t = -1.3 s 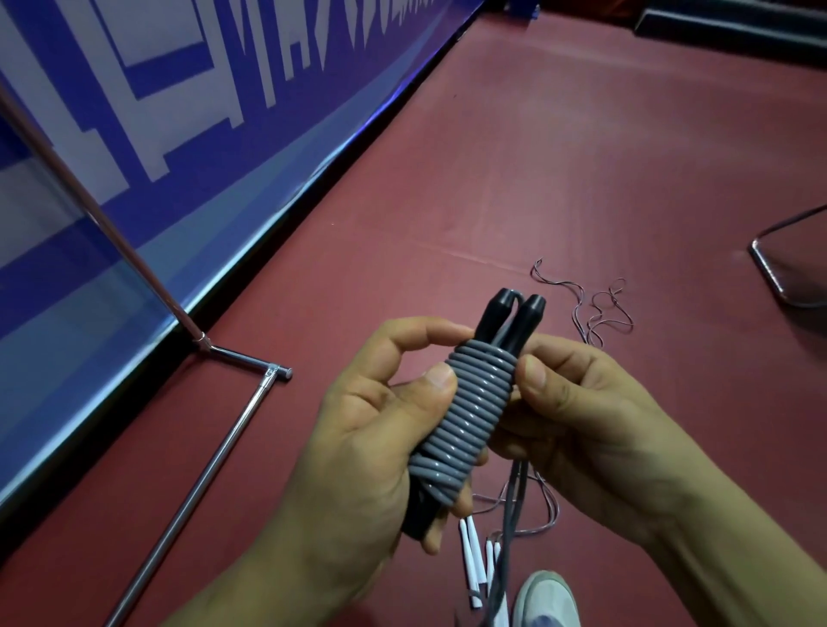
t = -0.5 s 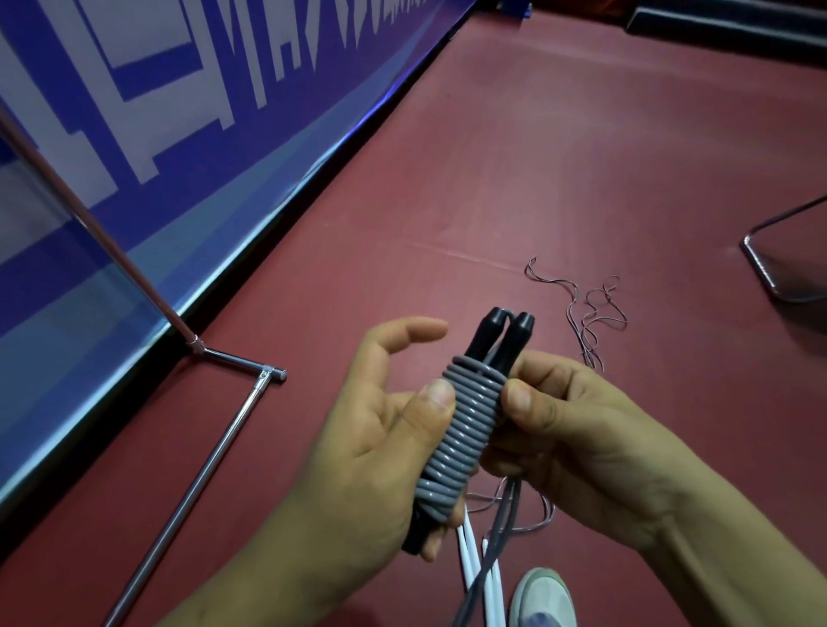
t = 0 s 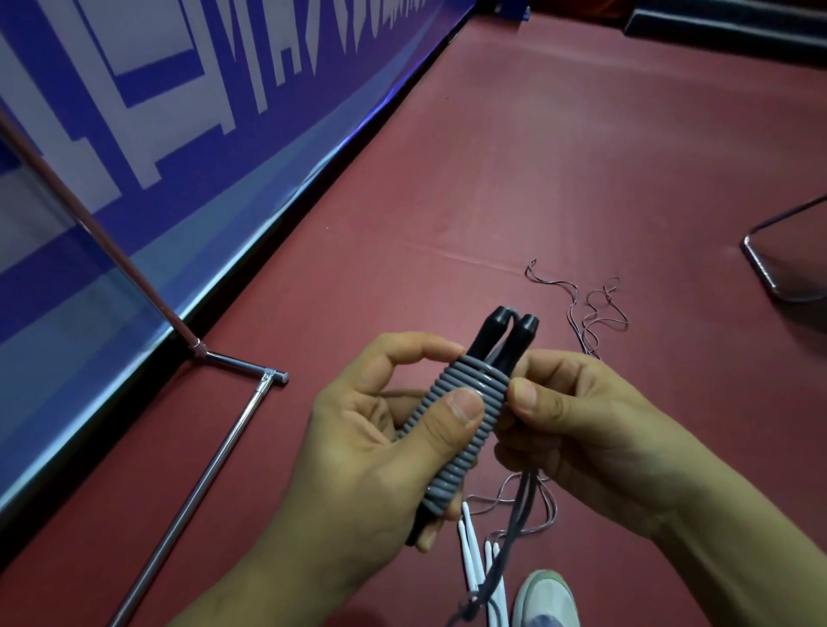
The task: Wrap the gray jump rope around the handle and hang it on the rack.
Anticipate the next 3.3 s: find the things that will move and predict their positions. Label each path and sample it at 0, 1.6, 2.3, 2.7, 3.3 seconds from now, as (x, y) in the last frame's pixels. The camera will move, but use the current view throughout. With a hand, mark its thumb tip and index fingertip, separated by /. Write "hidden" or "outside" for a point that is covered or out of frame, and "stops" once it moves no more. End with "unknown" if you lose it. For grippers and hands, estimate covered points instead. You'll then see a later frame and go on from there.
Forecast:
gray jump rope with black handles: (459, 427) (465, 421) (428, 447) (429, 458) (430, 475)
left hand: (489, 404)/(468, 354) (470, 393)/(499, 425) (444, 346)/(470, 468) unknown
right hand: (514, 408)/(498, 409) (485, 387)/(483, 371) (468, 405)/(453, 381) unknown

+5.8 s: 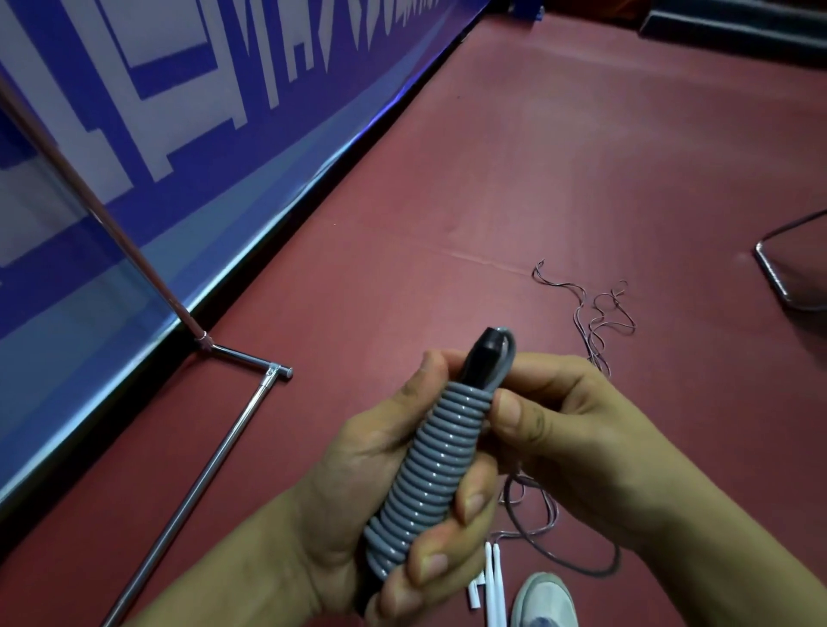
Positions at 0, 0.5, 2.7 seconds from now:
gray jump rope with black handles: (432, 472) (458, 407) (445, 434)
right hand: (488, 406)/(424, 357) (488, 394)/(481, 384) (484, 389)/(471, 370)

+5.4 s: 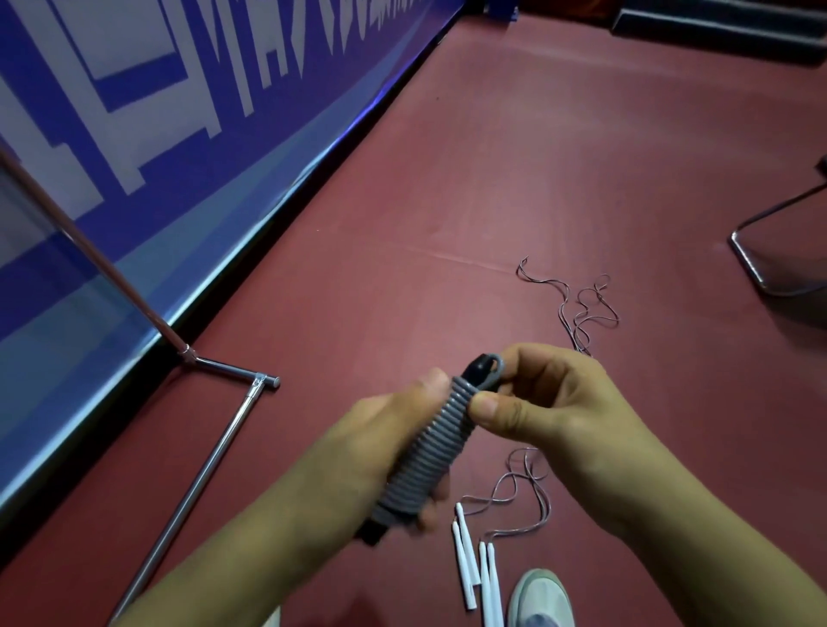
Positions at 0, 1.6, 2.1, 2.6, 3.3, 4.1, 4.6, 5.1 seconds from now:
gray jump rope with black handles: (429, 447) (422, 457) (409, 440) (428, 433) (465, 447) (477, 453) (459, 463) (436, 481)
right hand: (467, 412)/(469, 396) (453, 400)/(500, 355) (412, 414)/(410, 380) (406, 415)/(405, 383) (439, 402)/(423, 404) (449, 399)/(439, 395) (424, 448)/(410, 435) (381, 504)/(389, 493)

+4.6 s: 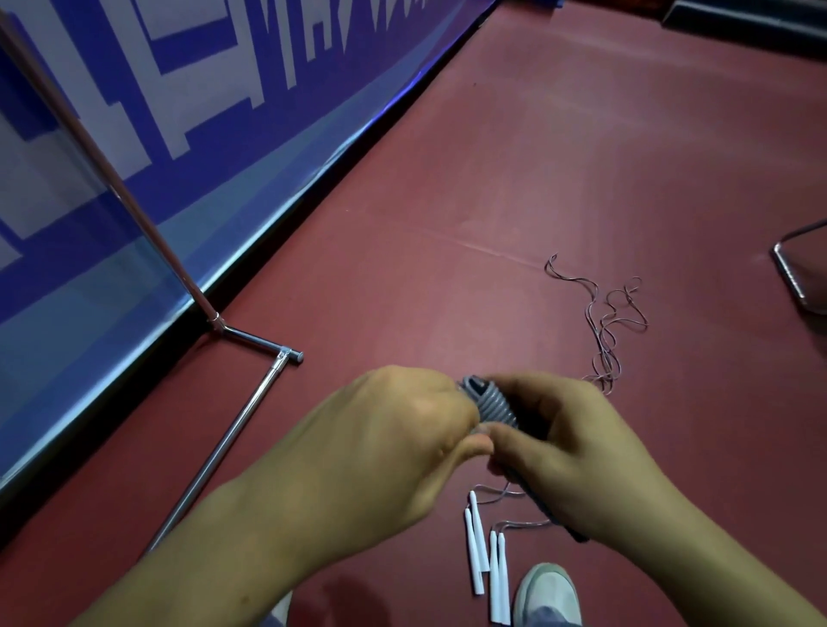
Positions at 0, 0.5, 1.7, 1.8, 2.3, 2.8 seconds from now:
gray jump rope with black handles: (514, 446) (493, 462) (506, 463) (507, 469) (546, 498) (547, 495)
left hand: (488, 429)/(455, 438) (483, 407)/(465, 411) (472, 420)/(445, 447) (477, 423)/(454, 444) (472, 412)/(489, 402) (471, 406)/(475, 404)
right hand: (475, 429)/(462, 415) (439, 478)/(445, 469) (472, 482)/(472, 468) (469, 486)/(475, 479) (488, 458)/(467, 458) (476, 455)/(485, 462)

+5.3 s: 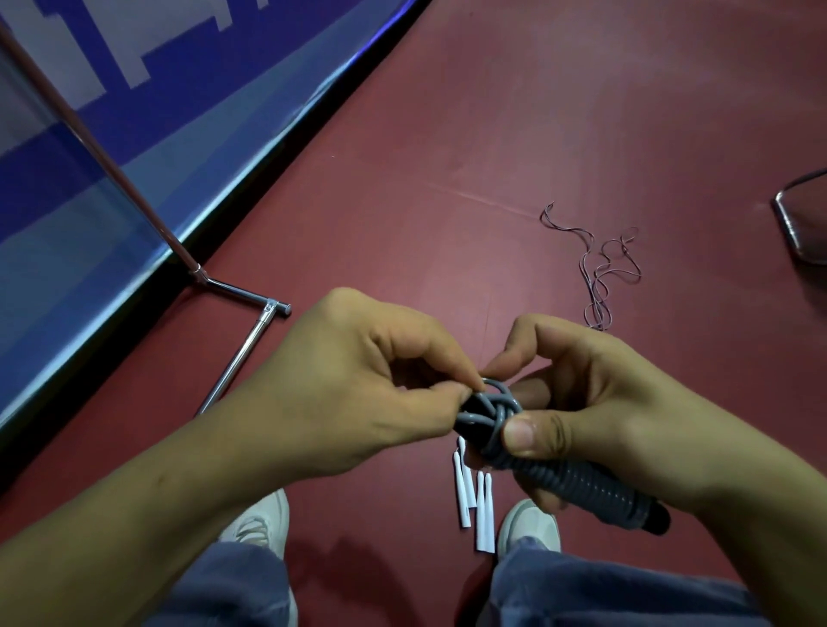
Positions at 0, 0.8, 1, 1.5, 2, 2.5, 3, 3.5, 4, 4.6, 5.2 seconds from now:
gray jump rope with black handles: (556, 468) (551, 469) (549, 475) (542, 471) (545, 460) (534, 473) (548, 456) (551, 457) (523, 462) (505, 404) (514, 391)
left hand: (476, 398)/(488, 403) (470, 389)/(476, 396) (466, 398)/(469, 406) (464, 394)/(469, 402) (467, 382)/(476, 386) (469, 390)/(454, 398) (464, 378)/(470, 378) (470, 372)/(482, 382) (459, 366)/(442, 383) (447, 379)/(449, 376) (469, 358)/(456, 375)
right hand: (506, 441)/(510, 392) (498, 451)/(506, 400) (501, 464)/(506, 412) (498, 474)/(493, 414) (512, 445)/(486, 398) (504, 453)/(478, 409) (483, 432)/(472, 378) (502, 423)/(489, 379) (474, 429)/(460, 409) (465, 403)/(447, 364) (469, 388)/(460, 349)

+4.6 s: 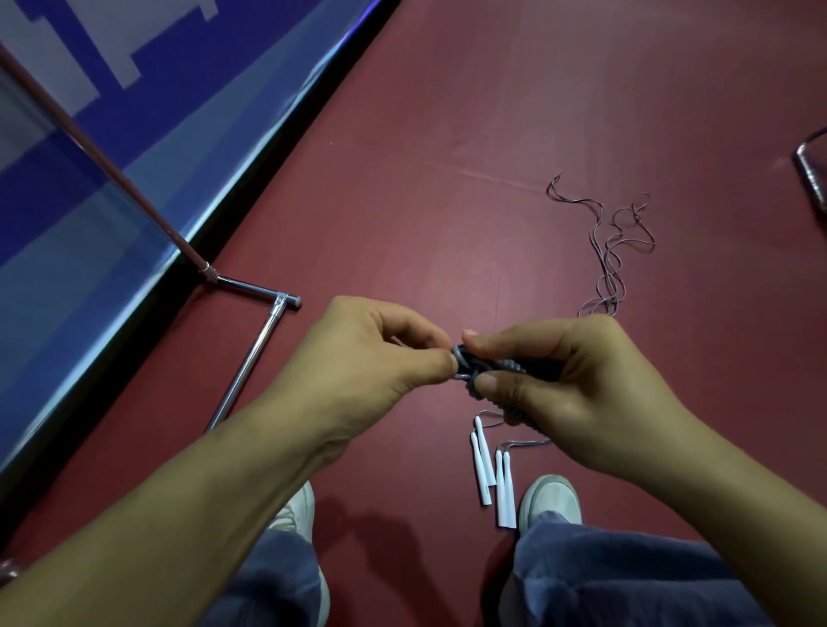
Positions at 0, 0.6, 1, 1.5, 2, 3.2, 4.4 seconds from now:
gray jump rope with black handles: (517, 381) (525, 368) (504, 369) (511, 353) (525, 418) (363, 313) hidden
left hand: (457, 360)/(459, 357) (478, 337)/(466, 355) (453, 331)/(436, 347) (465, 327)/(454, 333) (436, 319)/(436, 323) (259, 132)/(276, 180) unknown
right hand: (477, 383)/(456, 345) (479, 367)/(469, 329) (465, 370)/(438, 333) (456, 359)/(459, 329) (462, 356)/(496, 350) (281, 251)/(306, 195) unknown

